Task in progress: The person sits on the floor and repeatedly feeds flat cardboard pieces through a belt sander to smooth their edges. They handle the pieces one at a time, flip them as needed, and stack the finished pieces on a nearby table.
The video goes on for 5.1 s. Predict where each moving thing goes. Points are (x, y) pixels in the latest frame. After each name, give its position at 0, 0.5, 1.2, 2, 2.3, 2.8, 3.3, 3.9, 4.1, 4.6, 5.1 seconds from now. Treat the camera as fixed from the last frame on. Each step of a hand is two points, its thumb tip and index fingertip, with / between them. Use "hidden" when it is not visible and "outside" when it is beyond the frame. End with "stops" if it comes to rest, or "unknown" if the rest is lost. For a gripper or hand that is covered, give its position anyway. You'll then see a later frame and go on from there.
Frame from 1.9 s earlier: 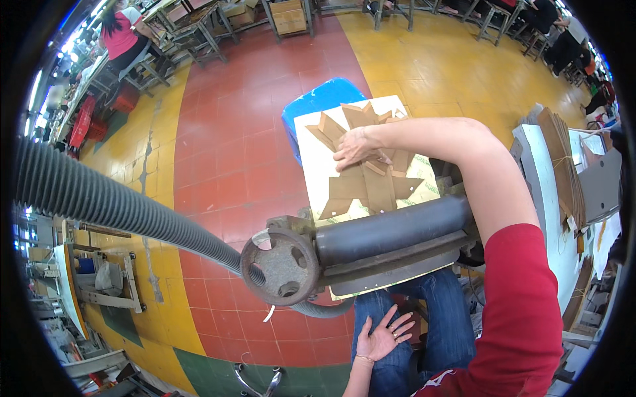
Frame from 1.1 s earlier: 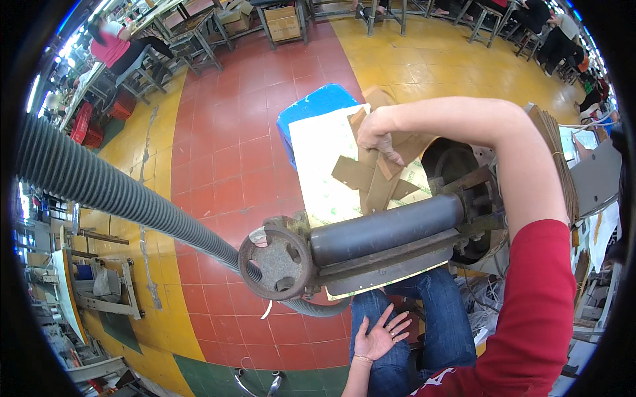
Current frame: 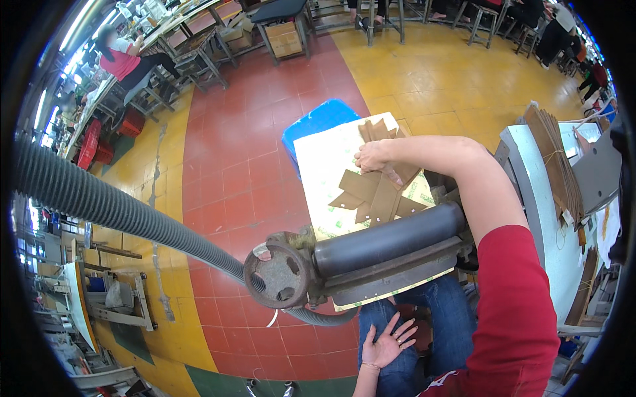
pile of brown cardboard strips: (382, 179) (375, 171) (486, 129) (419, 385) (426, 374) (427, 379) outside stops
stack of brown cardboard strips: hidden hidden hidden hidden hidden hidden outside (426, 379) (428, 374) (416, 378) (413, 374)
right hand: (401, 180)/(371, 173) (396, 175)/(377, 158) (487, 161)/(454, 64) (401, 390)/(393, 366) (415, 374)/(415, 340) (427, 388)/(437, 368) (454, 394)/(450, 382) (449, 375)/(452, 368) (461, 368)/(456, 364) (449, 373)/(450, 362) (452, 367)/(446, 365)

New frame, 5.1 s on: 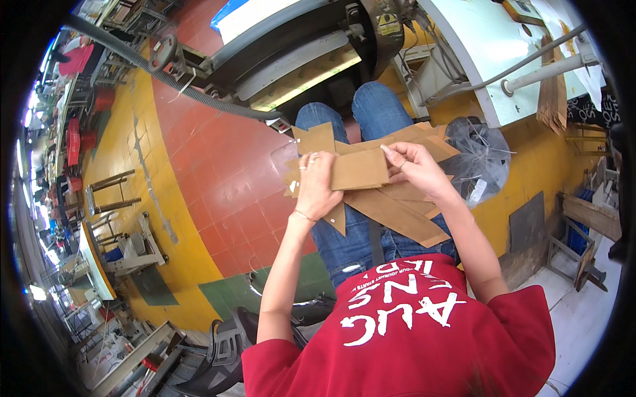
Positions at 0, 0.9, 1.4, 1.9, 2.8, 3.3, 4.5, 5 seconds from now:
stack of brown cardboard strips: (343, 172) (234, 169) (274, 192) (311, 196) (325, 195) (327, 197) (308, 157) (348, 168)
left hand: (343, 184)/(338, 159) (204, 169)/(238, 135) (251, 167)/(285, 152) (288, 173)/(317, 164) (306, 174)/(340, 167) (309, 177)/(342, 170) (326, 169)/(299, 152) (349, 182)/(349, 147)
right hand: (386, 154)/(382, 159) (392, 145)/(387, 139) (323, 142)/(331, 121) (320, 159)/(317, 146) (320, 168)/(332, 129) (317, 162)/(315, 133) (330, 134)/(329, 131) (379, 163)/(374, 153)

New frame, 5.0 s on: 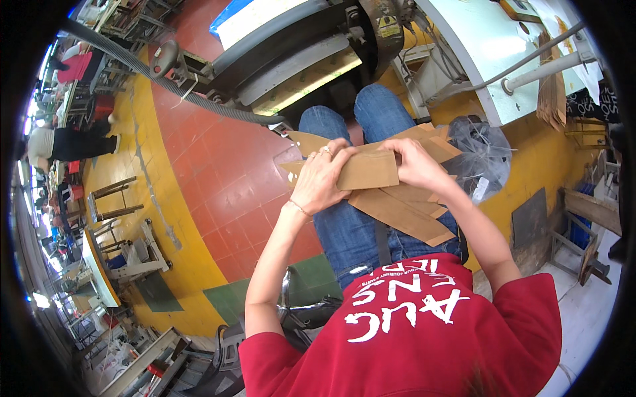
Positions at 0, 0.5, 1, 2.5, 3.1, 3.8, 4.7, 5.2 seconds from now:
stack of brown cardboard strips: (353, 171) (285, 130) (372, 160) (322, 208) (295, 215) (307, 193) (337, 210) (348, 209)
left hand: (354, 184)/(353, 150) (299, 149)/(282, 129) (374, 177)/(370, 146) (279, 189)/(312, 164) (286, 208)/(295, 186) (300, 204)/(311, 173) (349, 206)/(351, 186) (352, 194)/(340, 177)
right hand: (383, 165)/(378, 155) (398, 174)/(405, 146) (399, 158)/(394, 142) (322, 192)/(326, 181) (393, 181)/(382, 147) (318, 198)/(315, 169) (336, 183)/(333, 153) (364, 164)/(342, 151)

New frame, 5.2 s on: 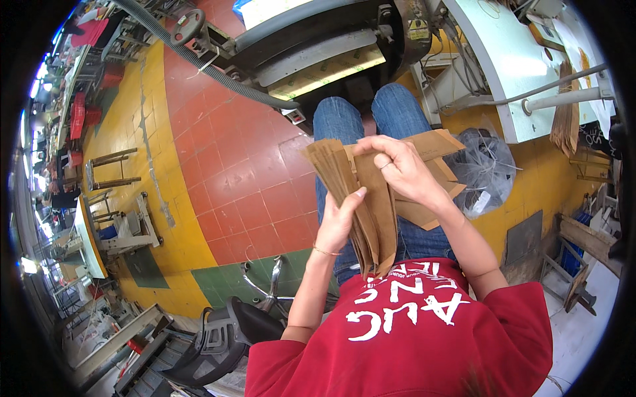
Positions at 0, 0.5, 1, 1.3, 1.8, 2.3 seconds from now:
stack of brown cardboard strips: (358, 203) (382, 190) (308, 202) (315, 212) (297, 211) (297, 186)
left hand: (363, 189)/(352, 170) (368, 187)/(347, 167) (314, 202)/(309, 175) (283, 219)/(281, 190) (261, 194)/(300, 174) (271, 174)/(308, 152)
right hand: (380, 160)/(359, 144) (389, 157)/(385, 167) (340, 192)/(355, 145) (260, 263)/(252, 202) (412, 168)/(414, 136) (406, 159)/(410, 136)

